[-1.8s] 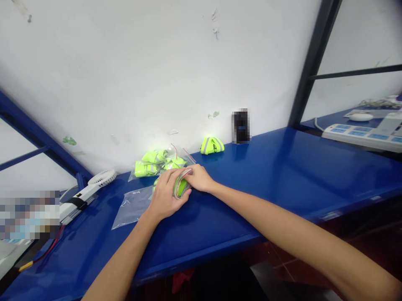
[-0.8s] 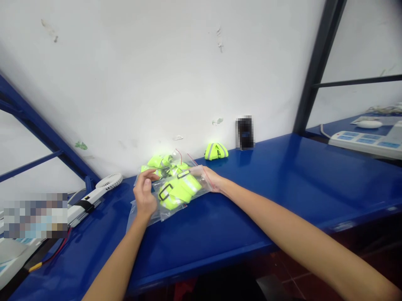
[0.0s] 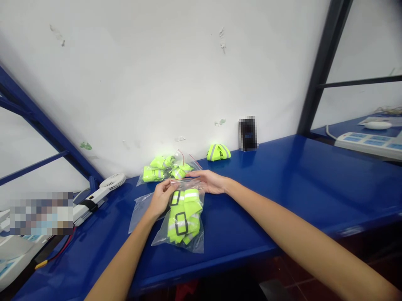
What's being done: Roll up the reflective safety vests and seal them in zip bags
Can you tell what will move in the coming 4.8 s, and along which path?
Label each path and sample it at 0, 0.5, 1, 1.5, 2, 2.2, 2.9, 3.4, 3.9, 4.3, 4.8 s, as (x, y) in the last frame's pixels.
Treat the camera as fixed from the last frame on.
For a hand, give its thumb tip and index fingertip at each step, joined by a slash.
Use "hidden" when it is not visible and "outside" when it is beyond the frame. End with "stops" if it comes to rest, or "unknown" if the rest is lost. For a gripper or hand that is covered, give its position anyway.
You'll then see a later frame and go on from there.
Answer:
right hand: (190, 176)/(185, 179) (189, 188)/(190, 187) (188, 185)/(189, 191) (186, 189)/(187, 190) (187, 188)/(187, 190) (188, 189)/(187, 190) (187, 189)/(186, 191) (188, 187)/(189, 189) (189, 187)/(189, 189) stops

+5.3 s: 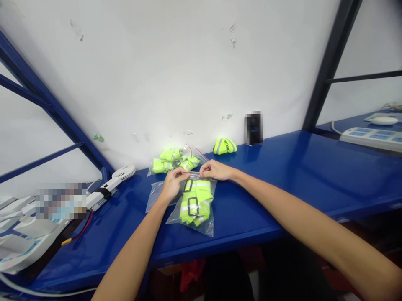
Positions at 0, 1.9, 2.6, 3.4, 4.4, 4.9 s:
clear zip bag with rolled neon vest: (195, 202) (170, 146) stops
neon yellow reflective strap vest: (224, 146) (220, 149) (221, 172) (210, 183) (213, 191) (217, 192)
left hand: (191, 174)/(187, 176) (183, 175)/(186, 179) (189, 176)/(191, 179) (198, 186)/(200, 175) (195, 182)/(195, 164) (194, 176)/(194, 175)
right hand: (200, 176)/(202, 179) (223, 148)/(221, 145) (223, 160)/(216, 156) (219, 180)/(204, 169) (208, 164)/(204, 157) (206, 175)/(204, 166)

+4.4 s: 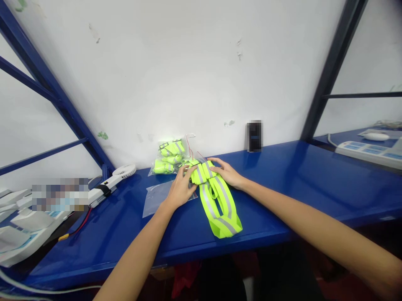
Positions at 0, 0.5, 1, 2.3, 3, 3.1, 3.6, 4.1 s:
neon yellow reflective strap vest: (214, 194) (217, 196) (235, 210) (229, 212) (219, 218) (217, 218) (222, 218) (221, 219)
left hand: (196, 184)/(197, 167) (196, 178)/(196, 177) (200, 179)/(199, 167) (197, 181)/(200, 174) (192, 168)/(195, 169) (196, 173)/(199, 169) (204, 183)/(203, 172) (202, 178)/(198, 168)
right hand: (210, 167)/(207, 160) (208, 178)/(205, 169) (208, 179)/(201, 167) (209, 181)/(203, 169) (208, 182)/(203, 173) (207, 181)/(204, 176) (208, 175)/(205, 169) (206, 177)/(203, 172)

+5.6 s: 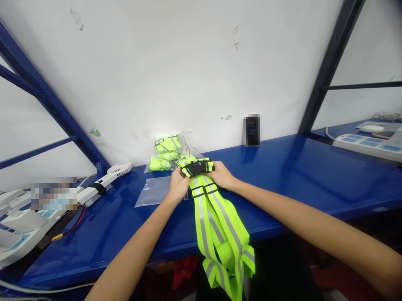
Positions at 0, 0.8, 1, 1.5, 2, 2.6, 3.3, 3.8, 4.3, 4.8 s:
neon yellow reflective strap vest: (214, 216) (213, 215) (213, 215) (208, 216) stops
left hand: (199, 173)/(194, 164) (201, 173)/(198, 166) (199, 174)/(196, 166) (195, 173)/(191, 164) (190, 174)/(192, 165) (200, 171)/(200, 168) (206, 176)/(199, 165) (205, 180)/(201, 166) (201, 175)/(194, 165) (195, 182)/(188, 158)
right hand: (200, 173)/(199, 171) (204, 170)/(199, 166) (200, 173)/(198, 167) (198, 174)/(198, 172) (199, 170)/(197, 169) (200, 169)/(197, 161) (201, 169)/(199, 163) (202, 169)/(196, 156) (200, 176)/(193, 167) (201, 178)/(195, 169)

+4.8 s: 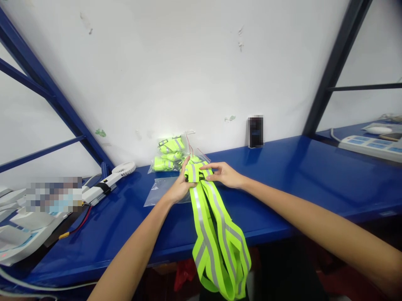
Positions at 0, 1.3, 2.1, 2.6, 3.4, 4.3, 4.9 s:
neon yellow reflective strap vest: (211, 216) (214, 212) (216, 211) (213, 211) (209, 211) (203, 212) (202, 207)
left hand: (200, 183)/(192, 158) (205, 184)/(200, 164) (206, 181)/(201, 166) (204, 180)/(199, 168) (202, 178)/(194, 161) (208, 178)/(206, 172) (206, 179)/(204, 169)
right hand: (205, 179)/(199, 169) (205, 174)/(203, 156) (206, 177)/(204, 155) (206, 173)/(202, 159) (207, 174)/(200, 164) (211, 171)/(199, 164) (204, 177)/(198, 165)

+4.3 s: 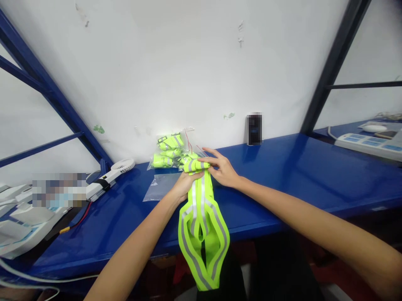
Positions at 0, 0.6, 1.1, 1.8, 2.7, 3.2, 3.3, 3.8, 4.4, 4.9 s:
neon yellow reflective strap vest: (201, 207) (201, 203) (203, 202) (205, 200) (202, 188) (205, 184) (207, 185) (204, 189) (205, 177) (202, 181)
left hand: (207, 175)/(205, 169) (205, 175)/(202, 166) (208, 177)/(205, 168) (208, 176)/(208, 175) (191, 162)/(195, 160) (198, 166)/(199, 161) (200, 168)/(201, 164) (202, 171)/(199, 166) (196, 168)/(197, 156) (201, 171)/(199, 167)
right hand: (209, 168)/(197, 161) (202, 173)/(197, 161) (204, 169)/(202, 155) (209, 166)/(200, 158) (211, 162)/(204, 146) (203, 174)/(200, 168) (204, 174)/(201, 168) (204, 171)/(198, 162) (207, 161)/(205, 158) (205, 167)/(202, 160)

